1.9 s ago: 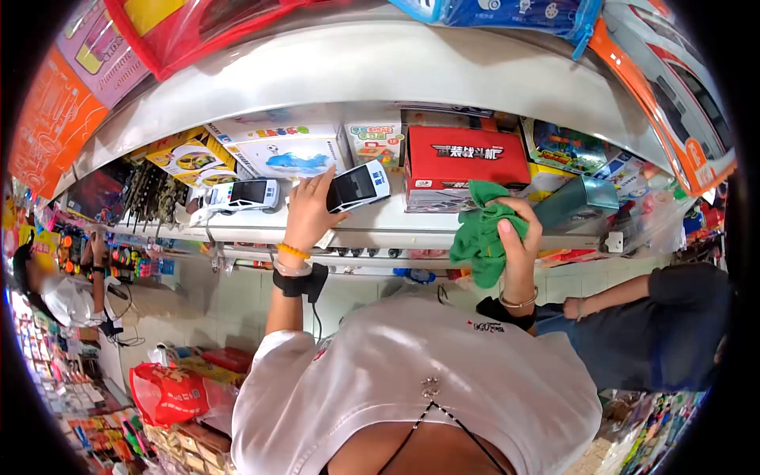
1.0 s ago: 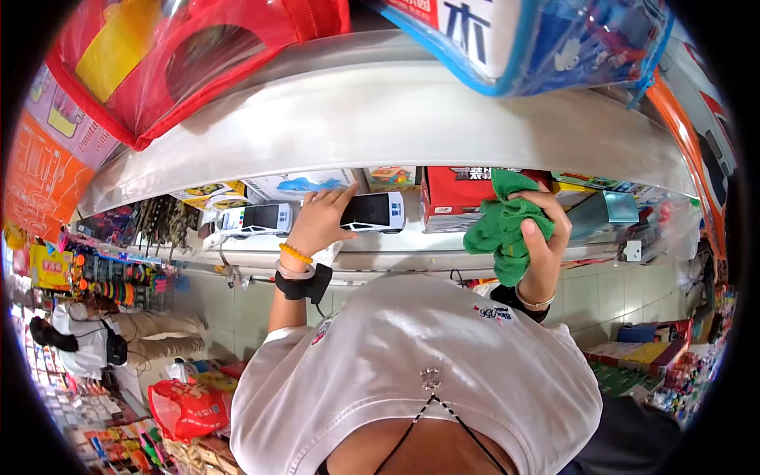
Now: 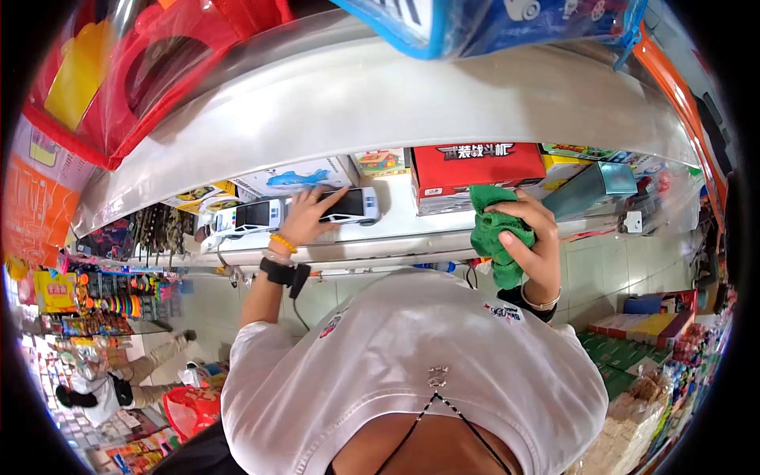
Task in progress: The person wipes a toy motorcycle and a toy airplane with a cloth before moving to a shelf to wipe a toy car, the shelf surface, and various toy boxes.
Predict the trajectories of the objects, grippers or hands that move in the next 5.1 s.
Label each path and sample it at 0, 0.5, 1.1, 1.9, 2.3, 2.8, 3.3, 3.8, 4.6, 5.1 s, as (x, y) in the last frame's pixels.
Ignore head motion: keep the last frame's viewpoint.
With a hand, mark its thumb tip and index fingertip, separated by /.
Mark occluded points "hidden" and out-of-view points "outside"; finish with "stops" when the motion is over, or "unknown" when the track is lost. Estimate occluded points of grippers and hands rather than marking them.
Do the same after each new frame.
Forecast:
white toy police car with black roof: (335, 205) (336, 205) (354, 206) stops
green cloth: (500, 234) (493, 241) (487, 248) (499, 248) (510, 251) (503, 276) (409, 266) (370, 238) stops
left hand: (335, 227)/(344, 188) (333, 232)/(346, 187) (332, 219)/(330, 185) (348, 225)/(350, 204) (345, 227)/(343, 201) (341, 223)/(331, 202) (330, 215)/(320, 217) (317, 206)/(314, 208) stops
right hand: (498, 237)/(496, 211) (489, 249)/(485, 221) (485, 253)/(482, 227) (498, 254)/(494, 230) (509, 254)/(506, 232) (501, 279)/(498, 259) (403, 267)/(402, 231) (360, 234)/(348, 207) stops

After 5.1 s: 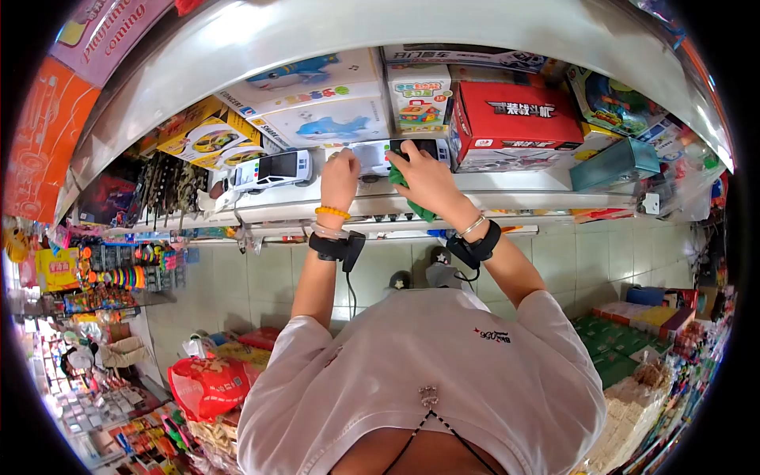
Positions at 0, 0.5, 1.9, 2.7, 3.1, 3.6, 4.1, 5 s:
green cloth: (407, 186) (410, 191) (413, 198) (410, 202) (407, 197) (405, 195) (419, 189) (421, 190)

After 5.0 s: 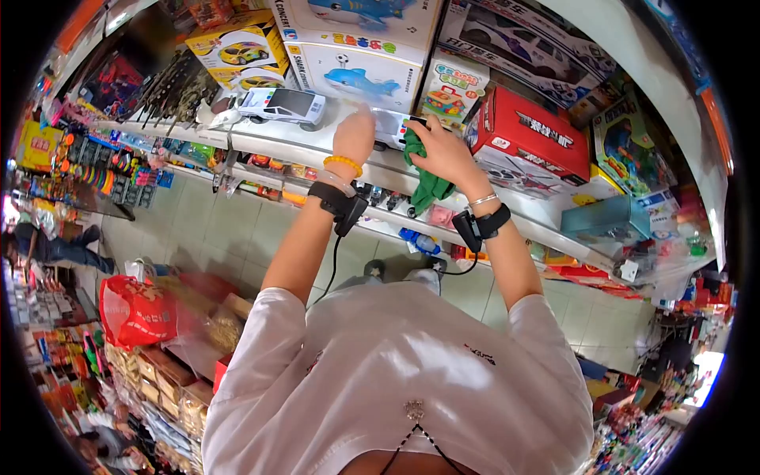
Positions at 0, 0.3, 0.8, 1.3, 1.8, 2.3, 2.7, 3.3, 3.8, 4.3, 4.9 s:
green cloth: (424, 170) (427, 173) (424, 174) (425, 173) (425, 176) (423, 175) (423, 170) (424, 165) (411, 153) (409, 130) (415, 144)
left hand: (373, 117)/(364, 116) (373, 117)/(364, 117) (373, 119)/(365, 118) (373, 123)/(366, 121) (375, 125)/(369, 126) (376, 124)/(369, 128) (378, 126)/(369, 126) (378, 128)/(369, 127) (380, 131)/(380, 116) (377, 132)/(369, 129) (378, 131)/(370, 130)
right hand: (414, 157)/(411, 128) (415, 156)/(410, 126) (415, 156)/(408, 126) (415, 156)/(410, 126) (416, 156)/(409, 126) (417, 156)/(411, 128) (418, 157)/(411, 126) (417, 161)/(411, 125) (401, 128)/(406, 110) (413, 135)/(417, 120) (419, 151)/(422, 137)

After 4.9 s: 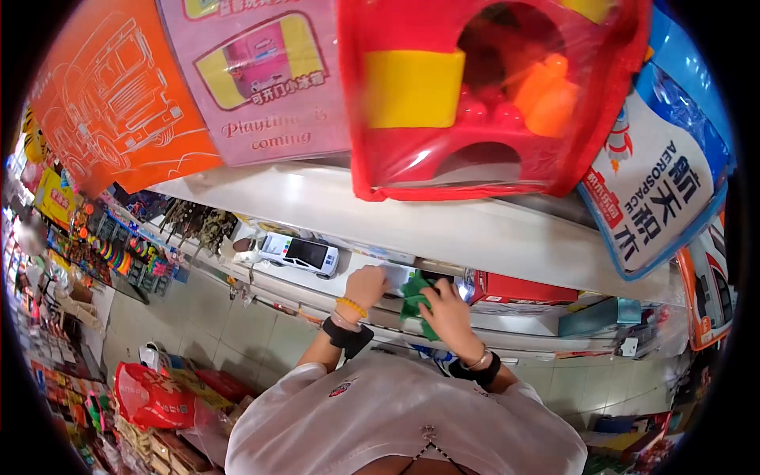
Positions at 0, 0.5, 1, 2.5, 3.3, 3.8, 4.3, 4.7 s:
green cloth: (418, 299) (414, 300) (414, 296) (537, 296) (526, 291) (547, 303) (531, 303) (490, 354)
left hand: (386, 282)/(379, 280) (388, 282)/(384, 280) (380, 281)/(379, 275) (503, 296)/(502, 268) (487, 297)/(485, 282) (495, 302)/(497, 275) (478, 315)/(474, 283) (374, 289)/(370, 284)
right hand: (422, 304)/(424, 293) (420, 297)/(425, 289) (412, 288)/(418, 280) (539, 295)/(547, 287) (496, 275)/(498, 256) (545, 294)/(548, 275) (526, 289)/(536, 271) (491, 349)/(500, 323)

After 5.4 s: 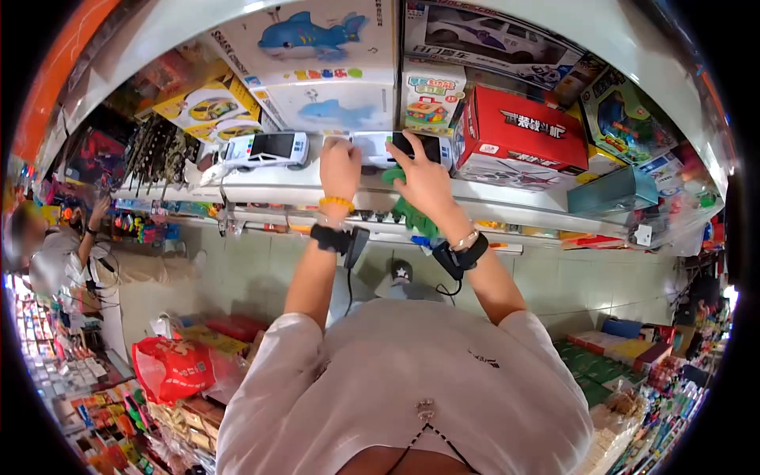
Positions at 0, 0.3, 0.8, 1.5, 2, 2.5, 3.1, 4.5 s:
green cloth: (410, 203) (399, 203) (393, 201) (483, 221) (443, 234) (567, 153) (543, 138) (536, 137)
left hand: (355, 146)/(350, 148) (345, 145)/(340, 149) (348, 147)/(346, 144) (288, 133)/(288, 141) (321, 191)/(315, 198) (326, 166)/(323, 172) (496, 205)/(490, 206) (352, 148)/(343, 153)
right hand: (401, 181)/(390, 147) (397, 180)/(391, 147) (396, 181)/(389, 145) (516, 214)/(536, 170) (469, 231)/(476, 198) (578, 139)/(599, 112) (527, 152)/(536, 126) (529, 145)/(532, 121)

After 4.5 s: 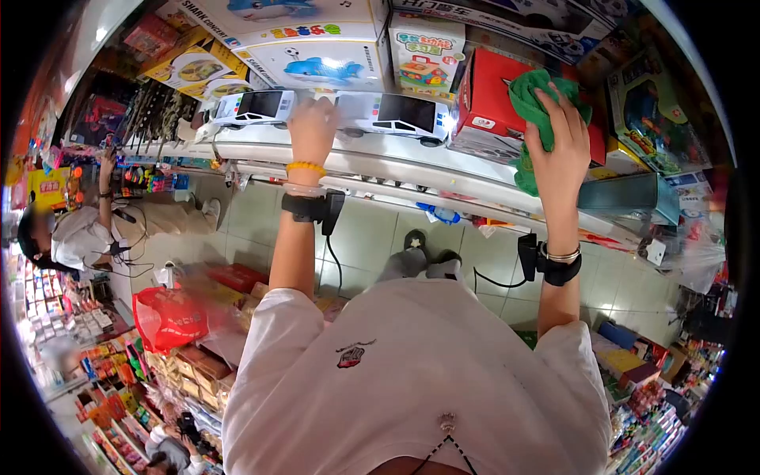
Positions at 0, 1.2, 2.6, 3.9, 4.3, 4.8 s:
green cloth: (544, 115) (545, 120) (508, 130) (503, 96) (503, 113) (490, 349)
left hand: (337, 109)/(328, 114) (342, 111)/(335, 111) (342, 107)/(340, 107) (337, 107)/(336, 110) (351, 153)/(332, 130) (452, 376)/(398, 388)
right hand: (535, 124)/(540, 95) (538, 119)/(542, 90) (490, 98)/(492, 65) (489, 111)/(491, 80) (503, 110)/(502, 80) (506, 346)/(495, 331)

